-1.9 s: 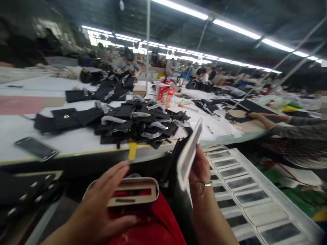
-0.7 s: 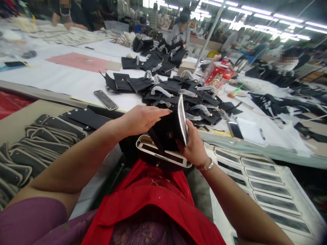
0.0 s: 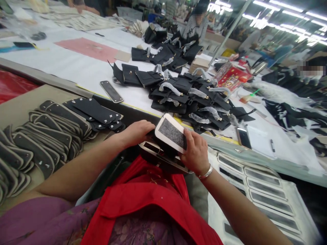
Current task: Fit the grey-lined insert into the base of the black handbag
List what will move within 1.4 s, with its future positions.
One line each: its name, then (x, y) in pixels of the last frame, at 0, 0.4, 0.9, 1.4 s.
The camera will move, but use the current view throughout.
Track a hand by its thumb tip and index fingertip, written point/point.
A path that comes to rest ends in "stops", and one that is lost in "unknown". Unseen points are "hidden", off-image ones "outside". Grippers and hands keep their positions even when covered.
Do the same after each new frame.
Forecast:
grey-lined insert with white rim: (172, 133) (171, 145) (158, 146) (156, 147)
left hand: (150, 134)/(152, 133) (146, 139)/(151, 137) (148, 145)/(146, 135) (147, 143)/(151, 136)
right hand: (180, 149)/(184, 129) (179, 160)/(179, 138) (166, 161)/(162, 144) (162, 160)/(159, 145)

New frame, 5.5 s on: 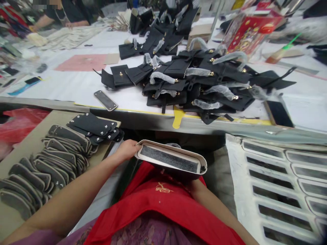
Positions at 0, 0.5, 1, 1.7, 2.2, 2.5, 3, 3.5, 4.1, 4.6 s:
grey-lined insert with white rim: (170, 159) (163, 159) (165, 158) (164, 158) (165, 157) (166, 157) (167, 158) stops
black handbag: (170, 170) (163, 169) (165, 168) (163, 166) (163, 166) (165, 166) (165, 165) (167, 161) (168, 157) (171, 148)

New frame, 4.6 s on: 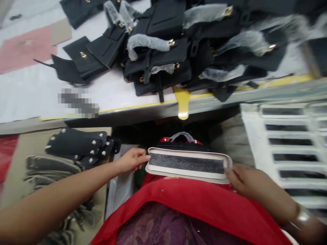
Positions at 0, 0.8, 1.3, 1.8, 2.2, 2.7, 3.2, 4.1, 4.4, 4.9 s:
grey-lined insert with white rim: (188, 164) (178, 163) (177, 164) (177, 162) (181, 166) (187, 168) (192, 167) (185, 168) (181, 167) (178, 167)
black handbag: (186, 151) (178, 158) (177, 155) (177, 150) (181, 160) (187, 168) (192, 171) (186, 159) (180, 160) (178, 167)
left hand: (150, 158)/(140, 163) (148, 159)/(139, 164) (147, 157)/(139, 164) (148, 159)/(138, 165) (150, 161)/(145, 155) (172, 161)/(173, 143) (192, 160)/(196, 159) (176, 161)/(184, 158) (163, 160)/(172, 158) (146, 159)/(158, 156)

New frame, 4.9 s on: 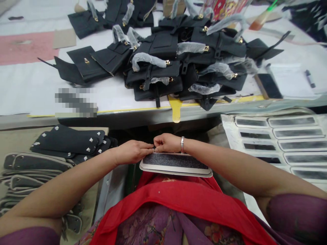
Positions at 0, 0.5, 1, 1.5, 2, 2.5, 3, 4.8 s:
grey-lined insert with white rim: (175, 162) (177, 162) (178, 165) (178, 162) (176, 160) (175, 156) (174, 154) (180, 160)
black handbag: (175, 162) (176, 154) (178, 160) (181, 158) (176, 154) (174, 149) (174, 149) (180, 166)
left hand: (146, 155)/(156, 153) (152, 157)/(156, 154) (181, 181)/(181, 177) (181, 173)/(179, 173) (179, 170)/(177, 170) (178, 164)/(177, 165) (172, 163)/(174, 160) (153, 164)/(157, 162)
right hand: (155, 152)/(160, 148) (190, 154)/(195, 154) (204, 184)/(200, 180) (202, 175)/(207, 170) (199, 170)/(196, 182) (190, 164)/(187, 172) (181, 160)/(179, 168) (154, 171)/(156, 179)

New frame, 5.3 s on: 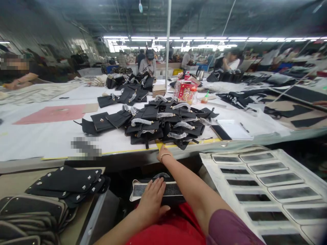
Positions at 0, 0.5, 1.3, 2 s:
grey-lined insert with white rim: (159, 189) (159, 192) (168, 194) (167, 196)
black handbag: (168, 195) (160, 196) (169, 202) (167, 205)
yellow plastic scraper: (160, 146) (197, 170) (192, 193) (193, 193)
left hand: (167, 208)/(166, 184) (184, 208)/(178, 180) (187, 172)/(186, 179) (181, 182)/(175, 190)
right hand: (157, 158)/(163, 146) (208, 181)/(204, 184) (189, 179)/(191, 183) (182, 180)/(187, 184)

